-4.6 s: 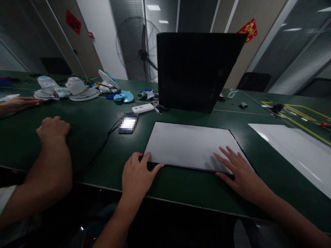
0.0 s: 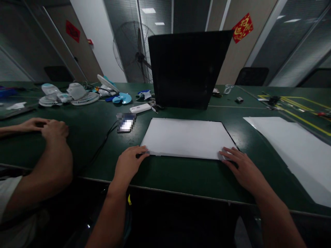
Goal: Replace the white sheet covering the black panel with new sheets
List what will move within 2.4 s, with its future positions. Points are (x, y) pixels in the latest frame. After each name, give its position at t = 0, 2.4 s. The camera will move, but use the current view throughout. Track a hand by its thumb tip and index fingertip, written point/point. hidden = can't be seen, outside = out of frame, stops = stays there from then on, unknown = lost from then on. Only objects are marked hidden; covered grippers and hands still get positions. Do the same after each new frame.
translucent white sheet: (292, 148) (250, 134)
left hand: (147, 154)/(148, 151) (144, 152)/(143, 143)
right hand: (225, 161)/(219, 153) (270, 166)/(273, 155)

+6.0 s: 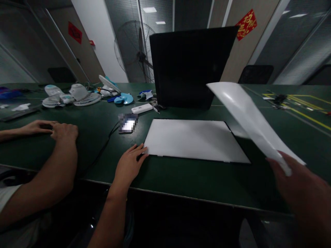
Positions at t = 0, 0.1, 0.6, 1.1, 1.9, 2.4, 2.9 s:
glossy white sheet: (251, 124) (215, 123) (192, 143) (192, 143) (190, 139) stops
left hand: (146, 155)/(148, 149) (146, 155)/(148, 149) (147, 154)/(149, 152) (146, 155)/(149, 151) (145, 154)/(141, 143) (143, 155)/(145, 146) (150, 157)/(145, 145)
right hand: (263, 166)/(266, 152) (250, 166)/(248, 152) (231, 172)/(224, 161) (230, 172)/(227, 159) (242, 169)/(230, 160) (239, 166)/(229, 160) (236, 165)/(227, 157)

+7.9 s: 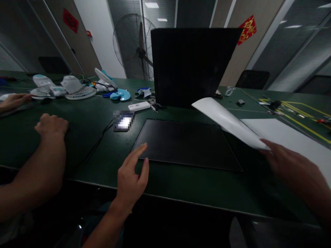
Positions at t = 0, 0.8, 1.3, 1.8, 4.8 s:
translucent white sheet: (292, 141) (292, 141) (276, 122) (262, 105) (183, 144)
left hand: (148, 160)/(148, 148) (154, 163)/(151, 152) (153, 163)/(151, 152) (152, 163)/(150, 152) (149, 162)/(144, 151)

